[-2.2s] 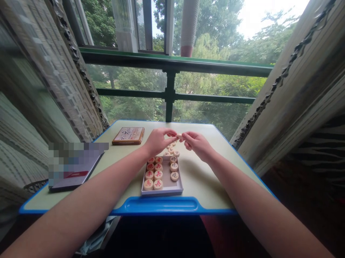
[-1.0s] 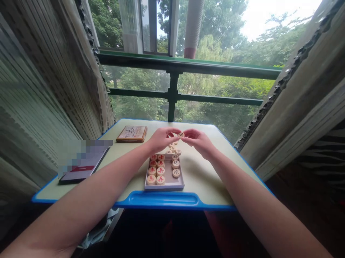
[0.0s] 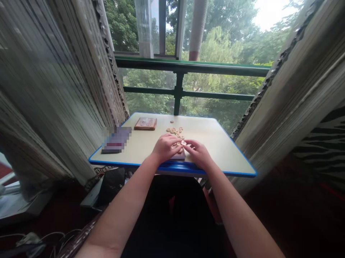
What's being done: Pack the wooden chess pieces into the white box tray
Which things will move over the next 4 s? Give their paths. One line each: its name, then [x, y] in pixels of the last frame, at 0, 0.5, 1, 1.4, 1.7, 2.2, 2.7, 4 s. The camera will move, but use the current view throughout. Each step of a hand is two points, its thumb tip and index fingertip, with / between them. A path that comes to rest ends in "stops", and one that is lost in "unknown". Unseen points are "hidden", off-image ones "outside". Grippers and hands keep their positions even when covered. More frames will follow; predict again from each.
round wooden chess piece with red character: [184, 143] [182, 147] [179, 150] [180, 149] [179, 150] [179, 149] [179, 149] [173, 140]
left hand: [183, 146]/[184, 142] [165, 131]/[167, 130] [168, 137]/[169, 138] [178, 150]/[179, 148] [179, 152]/[180, 148] [178, 145]/[180, 148] [178, 146]/[179, 149] [168, 132]/[170, 132]
right hand: [183, 145]/[182, 142] [182, 149]/[180, 145] [182, 151]/[179, 147] [181, 150]/[180, 146] [182, 149]/[179, 148] [182, 149]/[179, 148] [183, 149]/[179, 148] [178, 136]/[175, 137]

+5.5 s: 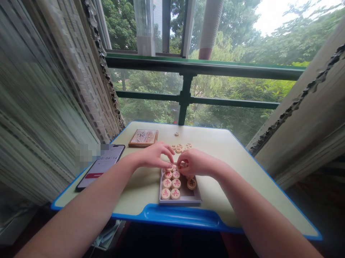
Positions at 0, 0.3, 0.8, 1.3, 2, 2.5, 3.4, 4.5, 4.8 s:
round wooden chess piece with red character: [185, 185] [185, 185] [185, 185] [185, 185] [187, 185] [187, 176] [185, 154] [184, 168] [183, 167]
left hand: [172, 168]/[173, 166] [170, 167]/[172, 166] [169, 165]/[171, 166] [171, 166]/[174, 167] [175, 167]/[175, 167] [175, 177]/[177, 177] [183, 158]/[182, 157] [177, 170]/[177, 171] [174, 177]/[178, 183]
right hand: [183, 170]/[178, 169] [178, 169]/[175, 167] [178, 166]/[174, 166] [178, 167]/[175, 166] [193, 194]/[183, 182] [189, 179]/[184, 174] [182, 157]/[186, 154] [183, 173]/[182, 169] [183, 170]/[182, 168]

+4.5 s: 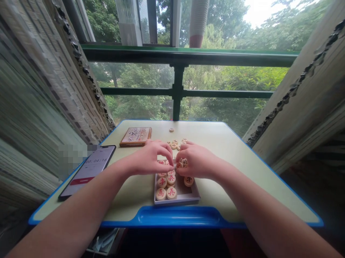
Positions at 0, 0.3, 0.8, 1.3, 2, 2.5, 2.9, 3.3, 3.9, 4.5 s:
round wooden chess piece with red character: [178, 165] [177, 163] [179, 153] [179, 150] [173, 148] [173, 143] [172, 146] [174, 143] [174, 145] [171, 172]
left hand: [171, 168]/[172, 169] [169, 175]/[173, 182] [172, 175]/[173, 175] [172, 166]/[172, 166] [172, 149]/[173, 149] [170, 146]/[171, 142] [170, 145]/[173, 142] [172, 147]/[175, 137] [170, 152]/[173, 143] [165, 166]/[173, 171]
right hand: [179, 170]/[177, 166] [179, 167]/[177, 165] [180, 155]/[178, 152] [179, 151]/[179, 148] [176, 153]/[174, 145] [175, 148]/[175, 142] [174, 150]/[174, 144] [178, 148]/[177, 140] [177, 151]/[176, 146] [175, 181]/[173, 178]

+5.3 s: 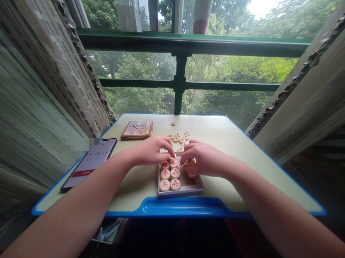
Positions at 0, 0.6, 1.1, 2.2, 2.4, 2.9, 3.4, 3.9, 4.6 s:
left hand: [169, 156]/[176, 160] [168, 155]/[175, 159] [166, 153]/[176, 157] [166, 157]/[175, 162] [165, 156]/[174, 163] [164, 157]/[172, 165] [163, 158]/[172, 166] [162, 141]/[174, 144] [189, 134]/[192, 135]
right hand: [186, 167]/[182, 168] [191, 168]/[187, 174] [185, 165]/[185, 173] [187, 169]/[189, 181] [186, 170]/[188, 183] [184, 167]/[182, 175] [185, 164]/[180, 170] [195, 143]/[186, 145] [198, 141]/[191, 141]

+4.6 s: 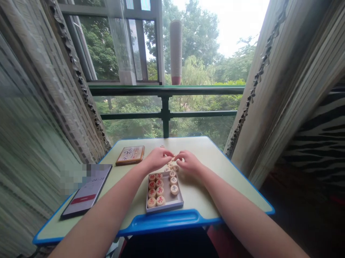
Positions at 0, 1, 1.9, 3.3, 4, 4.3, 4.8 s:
left hand: [170, 157]/[173, 157] [163, 157]/[166, 159] [168, 166]/[168, 167] [167, 167]/[165, 169] [157, 160]/[162, 157] [154, 162]/[162, 156] [159, 163]/[162, 158]

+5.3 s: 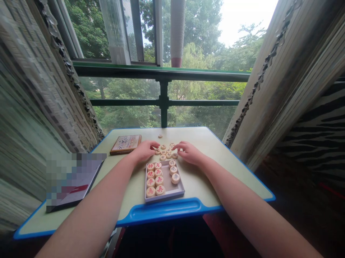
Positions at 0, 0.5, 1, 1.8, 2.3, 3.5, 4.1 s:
round wooden chess piece with black character: [169, 150] [169, 150] [169, 150] [169, 148] [171, 144] stops
left hand: [155, 153]/[160, 147] [163, 157]/[166, 156] [163, 156]/[165, 154] [166, 149]/[167, 146] [171, 147]/[170, 143] [171, 149]/[169, 139] [172, 147]/[171, 143]
right hand: [179, 152]/[172, 151] [179, 149]/[170, 152] [179, 148]/[172, 152] [175, 145]/[171, 146] [172, 144]/[171, 142] [172, 143]/[173, 141] [171, 148]/[171, 142]

